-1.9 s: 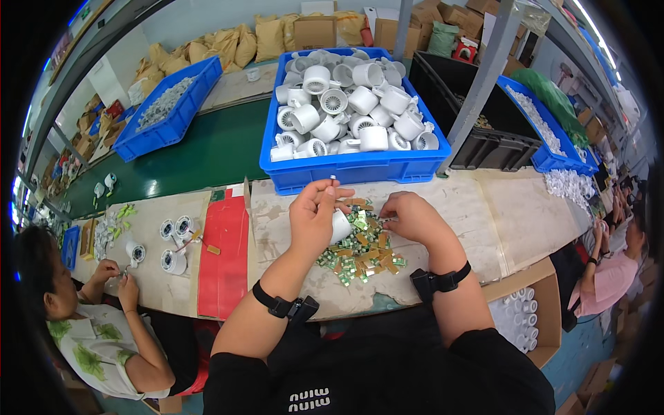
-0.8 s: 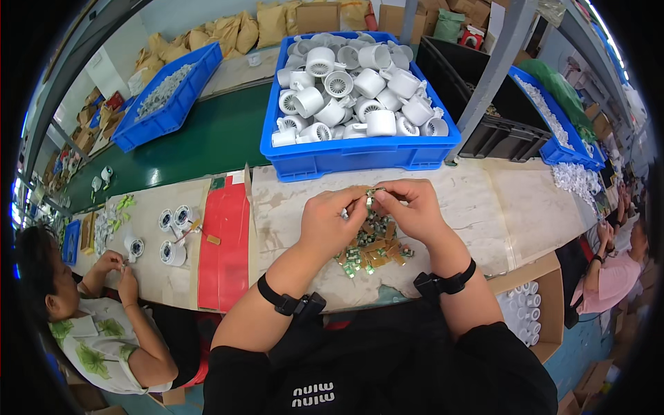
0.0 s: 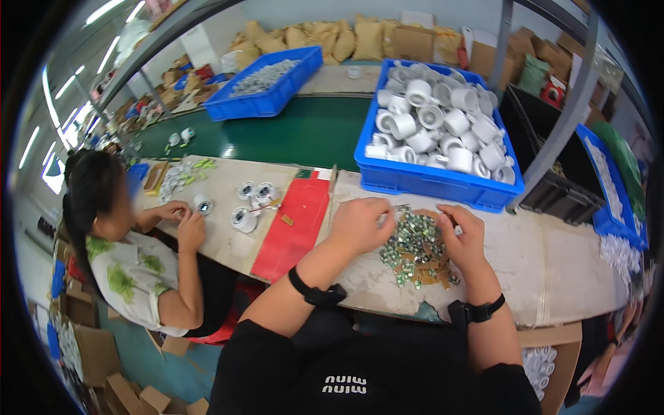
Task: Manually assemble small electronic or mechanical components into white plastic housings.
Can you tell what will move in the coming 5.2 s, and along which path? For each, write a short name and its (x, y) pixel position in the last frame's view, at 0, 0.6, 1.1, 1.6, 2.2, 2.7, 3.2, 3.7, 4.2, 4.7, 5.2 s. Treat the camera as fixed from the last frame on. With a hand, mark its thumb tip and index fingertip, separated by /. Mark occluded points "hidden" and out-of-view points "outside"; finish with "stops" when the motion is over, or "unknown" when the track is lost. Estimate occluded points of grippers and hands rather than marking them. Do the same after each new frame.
small green and brown circuit board: (400, 206) hidden hidden (278, 218) stops
handful of white plastic housings: hidden hidden (552, 360) (560, 359) (570, 358) (455, 144) hidden hidden hidden hidden hidden
white plastic fan housing: hidden hidden hidden hidden hidden hidden hidden hidden hidden (526, 296) (423, 232)
white plastic fan housing: hidden hidden hidden hidden hidden hidden hidden hidden hidden (540, 273) (480, 224)
left hand: (388, 214)/(387, 212) (277, 229)/(257, 206) (281, 226)/(269, 209) (280, 247)/(279, 242) (299, 246)/(299, 244) (301, 245)/(300, 245) (302, 245)/(300, 245) (302, 228)/(296, 226) (325, 226)/(326, 220) (427, 217)/(428, 217) (430, 240)/(438, 202)
right hand: (441, 217)/(438, 211) (423, 228)/(423, 225) (551, 359)/(555, 361) (525, 335)/(539, 321) (574, 349)/(582, 361) (437, 165)/(436, 145) (447, 227)/(444, 212) (533, 404)/(542, 407) (495, 399)/(507, 397) (514, 308)/(531, 278) (421, 257)/(434, 212)

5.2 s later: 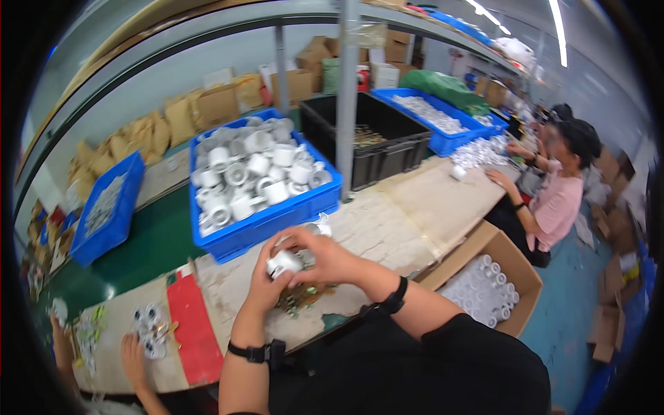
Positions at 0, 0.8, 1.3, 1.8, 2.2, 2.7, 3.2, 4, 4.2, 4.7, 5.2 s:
white plastic fan housing: (282, 266) (275, 260) (267, 248) (264, 253) (271, 253) (273, 258) (269, 276) stops
white plastic fan housing: (317, 229) (343, 239) stops
white motor insert with wire: (458, 172) (423, 166) (398, 162) (278, 244) (281, 246) hidden hidden hidden hidden hidden hidden
left hand: (293, 267)/(279, 235) (271, 259)/(270, 248) (260, 247)/(269, 233) (286, 264)/(267, 241) (291, 266)/(273, 241) (276, 256)/(262, 232) (243, 253)/(253, 240) (284, 258)/(285, 255) (289, 259)/(288, 252) (282, 256)/(282, 250) (284, 259)/(283, 255)
right hand: (292, 284)/(279, 245) (463, 189)/(472, 164) (398, 159)/(399, 154) (292, 239)/(283, 220) (298, 262)/(281, 234) (292, 266)/(276, 239) (331, 269)/(322, 269) (296, 249)/(290, 241) (297, 251)/(289, 239) (296, 249)/(295, 240) (294, 258)/(294, 253)

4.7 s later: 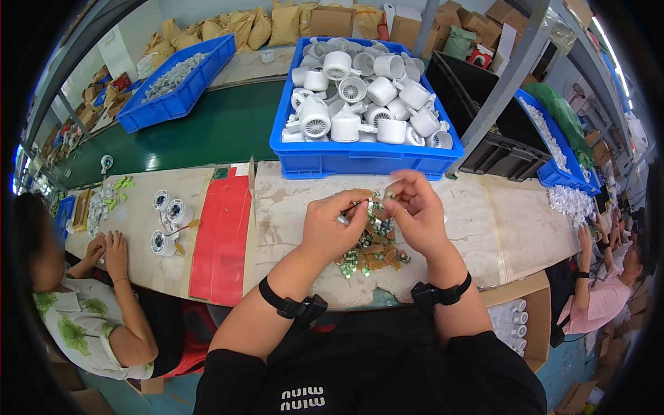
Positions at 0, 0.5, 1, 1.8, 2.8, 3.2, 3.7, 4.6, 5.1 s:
white plastic fan housing: (343, 220) (343, 221) (344, 222) (345, 222) (217, 216) (193, 215) stops
small green and brown circuit board: (390, 194) (375, 202) (376, 201) (376, 206) (324, 172) (230, 222) stops
left hand: (364, 203)/(367, 197) (364, 207)/(365, 203) (365, 208)/(367, 204) (368, 214)/(369, 214) (314, 183)/(312, 181) (244, 225)/(223, 205) (228, 223)/(222, 202) (211, 217)/(215, 214) (218, 218)/(217, 221)
right hand: (385, 204)/(388, 193) (375, 211)/(377, 206) (381, 206)/(377, 203) (383, 211)/(380, 208) (411, 182)/(412, 166) (389, 197)/(391, 179) (505, 374)/(503, 365) (464, 405)/(460, 407) outside

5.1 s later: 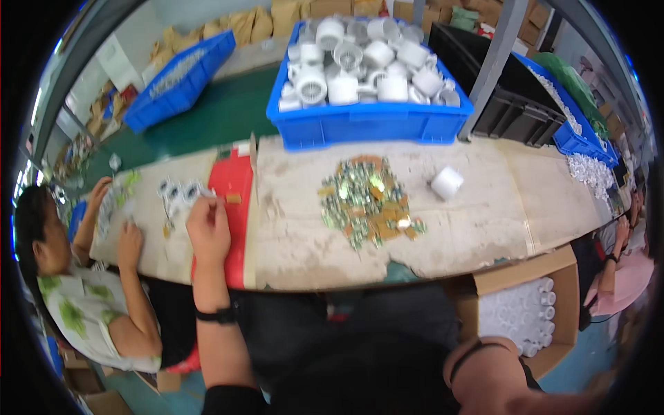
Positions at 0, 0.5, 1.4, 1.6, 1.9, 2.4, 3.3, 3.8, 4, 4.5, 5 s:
white plastic fan housing: (446, 183) (446, 183) (461, 188) (452, 197) (452, 194) (465, 180) (402, 159) (387, 157) (383, 147) (402, 156) (397, 178)
white motor insert with wire: hidden hidden hidden hidden hidden hidden (546, 190) (409, 156) (406, 150) hidden hidden

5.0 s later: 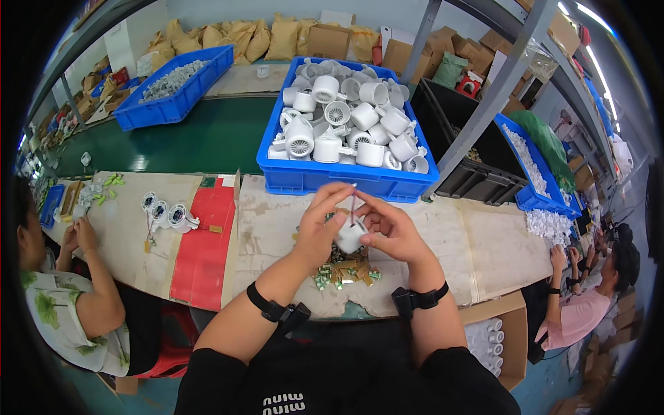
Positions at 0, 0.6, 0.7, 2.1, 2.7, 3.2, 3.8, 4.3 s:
white plastic fan housing: (350, 236) (340, 242) (340, 242) hidden (337, 239) (337, 241) hidden hidden
small green and brown circuit board: hidden (357, 248) (358, 248) (367, 222) (368, 223) (367, 226) (365, 225) (216, 230)
left hand: (346, 216)/(355, 198) (337, 198)/(341, 194) (337, 198)/(341, 195) (355, 226)/(356, 222) (356, 228)/(357, 225) (358, 231)/(359, 231) (355, 233)/(355, 232) (212, 246)/(210, 243)
right hand: (360, 243)/(356, 200) (364, 253)/(359, 244) (364, 252)/(359, 243) (368, 225)/(373, 222) (370, 229)/(376, 227) (367, 232)/(374, 230) (364, 234)/(367, 230) (376, 204)/(379, 213)

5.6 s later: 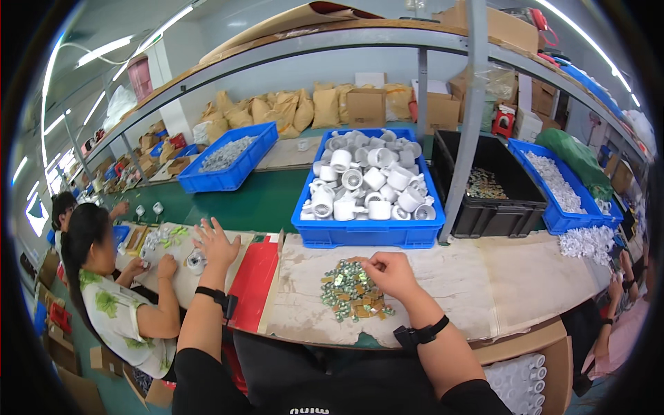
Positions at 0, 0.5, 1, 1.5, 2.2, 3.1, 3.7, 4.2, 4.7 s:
white plastic fan housing: hidden (317, 197) (351, 250) (362, 254) (362, 259) (363, 253) (364, 260) (348, 283) (350, 276)
white motor insert with wire: hidden hidden hidden hidden (544, 257) (394, 234) (349, 252) hidden hidden
left hand: (237, 238)/(216, 219) (322, 211)/(308, 191) (353, 260)/(347, 239) (358, 261)/(360, 247) (355, 266)/(355, 241) (363, 266)/(363, 241) (363, 273)/(367, 244) (340, 250)/(355, 256) (353, 252)/(357, 251)
right hand: (363, 264)/(369, 270) (369, 266)/(375, 271) (357, 274)/(365, 259) (363, 270)/(366, 261) (361, 277)/(368, 261) (416, 251)/(422, 232) (375, 272)/(376, 245) (365, 279)/(367, 260) (383, 274)/(387, 271)

